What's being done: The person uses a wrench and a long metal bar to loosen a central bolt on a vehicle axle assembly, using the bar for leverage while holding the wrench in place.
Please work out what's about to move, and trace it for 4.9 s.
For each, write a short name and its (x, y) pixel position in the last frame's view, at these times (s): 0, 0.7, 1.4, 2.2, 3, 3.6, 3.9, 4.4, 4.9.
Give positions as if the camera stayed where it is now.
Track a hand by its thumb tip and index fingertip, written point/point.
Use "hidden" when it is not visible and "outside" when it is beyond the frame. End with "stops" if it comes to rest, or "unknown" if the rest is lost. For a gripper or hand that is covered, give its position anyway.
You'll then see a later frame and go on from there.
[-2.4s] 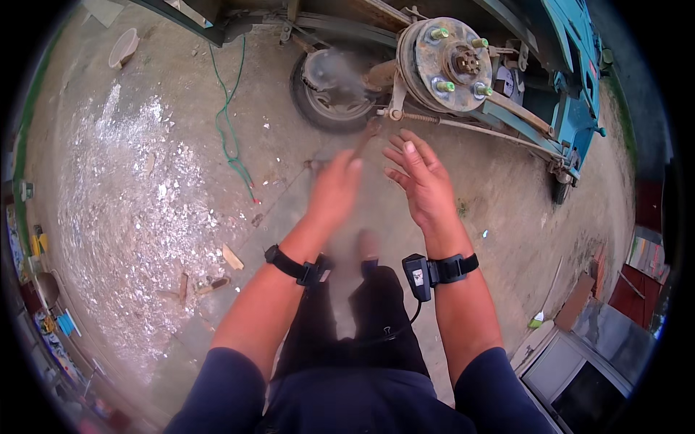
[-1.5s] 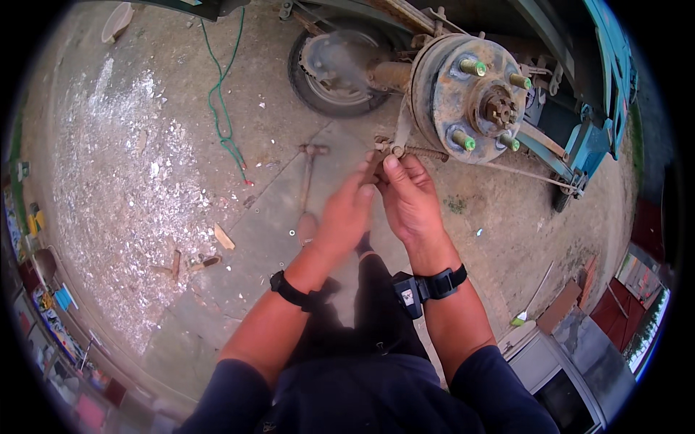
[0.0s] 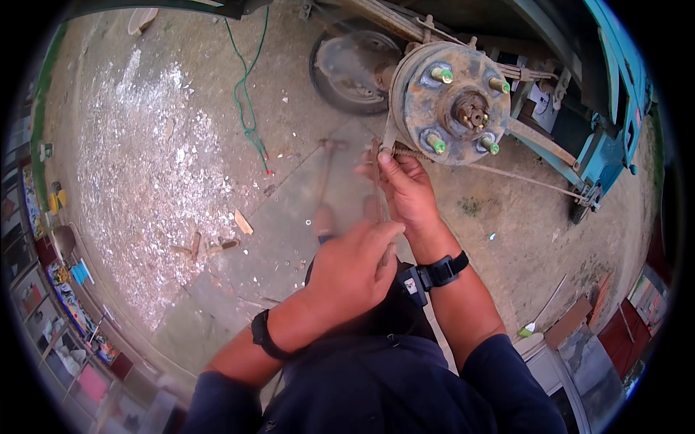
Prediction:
rusty open-ended wrench: (381, 208) (352, 104) (366, 181) (359, 100) (371, 186) (368, 189) (365, 184) (365, 168) (368, 99)
left hand: (389, 251)/(395, 222) (349, 39)/(347, 43) (352, 191)/(360, 184) (351, 42)/(351, 37) (357, 191)/(369, 206) (365, 211)/(371, 216) (362, 201)/(361, 196) (372, 179)/(367, 172) (353, 69)/(377, 51)
right hand: (383, 156)/(372, 150) (382, 157)/(376, 153) (390, 159)/(383, 152) (388, 157)/(383, 150) (392, 156)/(384, 141) (397, 153)/(387, 147) (404, 148)/(394, 149) stops

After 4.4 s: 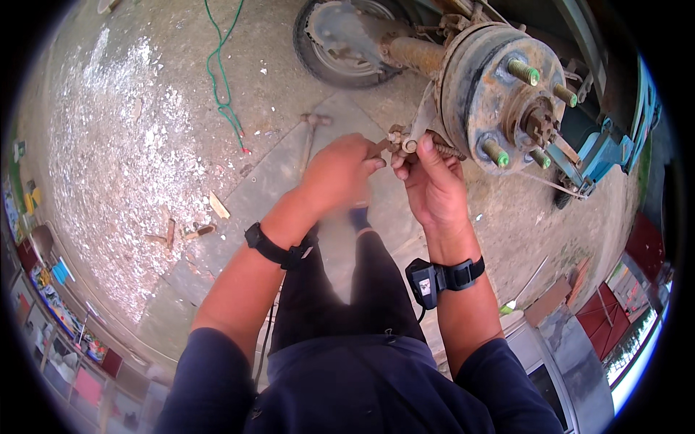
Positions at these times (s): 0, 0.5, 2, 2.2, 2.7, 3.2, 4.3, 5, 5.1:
rusty open-ended wrench: (369, 153) (393, 75) (361, 134) (364, 130) (375, 85) (413, 229) (371, 143) (326, 133) (322, 134)
left hand: (378, 167)/(371, 158) (375, 35)/(412, 17) (362, 147)/(370, 136) (370, 143)/(377, 130) (372, 26)/(384, 31) (431, 275)/(437, 222) (365, 150)/(370, 139) (341, 151)/(344, 143) (341, 156)/(343, 148)
right hand: (428, 138)/(413, 143) (429, 134)/(413, 140) (427, 137)/(414, 143) (430, 138)/(414, 143) (428, 137)/(413, 142) (416, 142)/(414, 127) (432, 137)/(414, 142) stops

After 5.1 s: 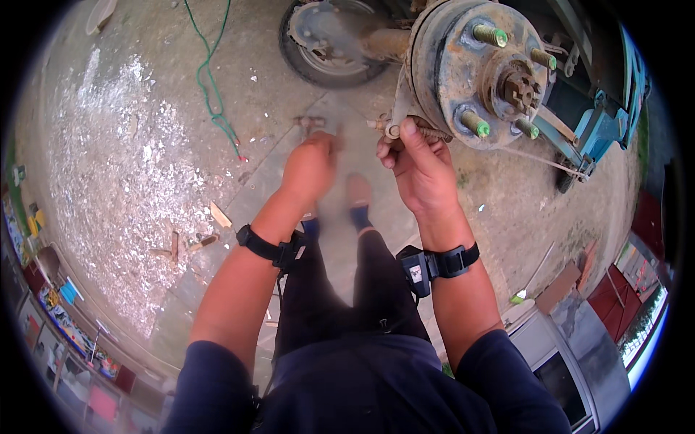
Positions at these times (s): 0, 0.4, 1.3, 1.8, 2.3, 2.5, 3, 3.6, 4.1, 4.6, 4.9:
rusty open-ended wrench: (313, 132) (323, 156) (288, 190) (280, 191) (275, 190) (276, 185) (294, 241) (283, 280) (265, 173) (311, 78) (325, 72)
left hand: (333, 153)/(335, 145) (340, 179)/(343, 170) (308, 207)/(311, 200) (298, 207)/(301, 199) (293, 210)/(293, 203) (293, 209)/(294, 203) (293, 263)/(285, 257) (286, 314)/(281, 305) (260, 181)/(259, 181) (306, 87)/(306, 89) (323, 84)/(325, 85)
right hand: (407, 125)/(396, 130) (405, 122)/(397, 109) (426, 115)/(409, 105) (441, 118)/(413, 112) (444, 122)/(413, 118) (444, 126)/(406, 118) (380, 264)/(388, 257) (379, 315)/(386, 312) (324, 188)/(327, 187) (339, 76)/(347, 63) (337, 63)/(342, 50)

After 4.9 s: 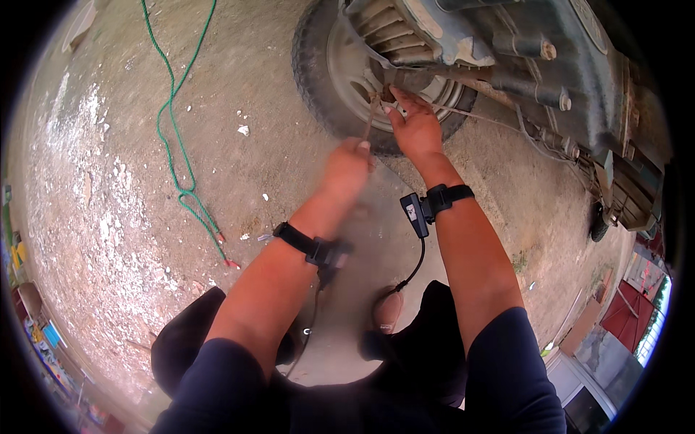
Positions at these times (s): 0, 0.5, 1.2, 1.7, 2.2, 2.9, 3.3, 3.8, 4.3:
rusty open-ended wrench: (369, 125) (372, 123) (376, 123) (368, 93) (349, 81) (294, 106) (290, 128) (299, 137) (298, 137)
left hand: (367, 147)/(367, 147) (367, 139)/(371, 143) (376, 142)/(378, 144) (368, 70)/(368, 79) (354, 59)/(357, 69) (288, 90)/(294, 105) (280, 113)/(289, 129) (291, 122)/(301, 138) (289, 123)/(300, 138)
right hand: (389, 110)/(394, 88) (388, 108)/(394, 88) (391, 107)/(393, 89) (391, 106)/(391, 88) (386, 103)/(391, 86) (373, 98)/(379, 89) stops

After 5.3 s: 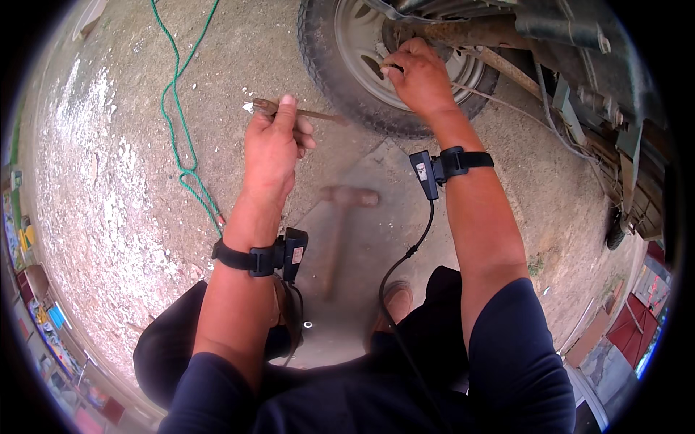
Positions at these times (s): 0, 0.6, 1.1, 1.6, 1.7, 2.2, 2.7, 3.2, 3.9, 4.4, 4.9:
rusty open-ended wrench: (299, 113) (309, 109) (323, 106) (324, 110) (328, 112) (339, 117) (352, 119) (389, 107) (409, 94) (404, 95) (375, 99)
left hand: (290, 96)/(301, 107) (318, 115)/(320, 105) (323, 133)/(336, 115) (324, 142)/(330, 118) (326, 142)/(334, 125) (334, 142)/(339, 136) (350, 138)/(355, 139) (393, 125)/(393, 128) (413, 92)/(422, 93) (410, 95)/(418, 95) (365, 120)/(365, 120)
right hand: (388, 73)/(388, 61) (387, 71)/(388, 59) (387, 73)/(388, 62) (387, 72)/(391, 60) (386, 71)/(389, 60) (386, 72)/(387, 62) (398, 75)/(406, 56) (399, 72)/(409, 62) stops

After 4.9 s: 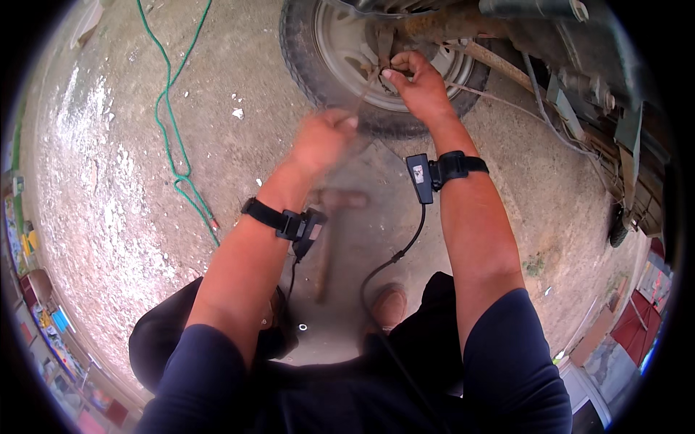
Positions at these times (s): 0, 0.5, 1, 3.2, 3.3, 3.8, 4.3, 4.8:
rusty open-ended wrench: (362, 100) (390, 103) (391, 91) (361, 100) (370, 116) (390, 102) (398, 83) (360, 98)
left hand: (352, 122)/(353, 122) (397, 105)/(403, 113) (387, 81)/(399, 88) (353, 123)/(356, 127) (366, 139)/(369, 144) (397, 103)/(403, 113) (408, 76)/(418, 84) (352, 121)/(352, 125)

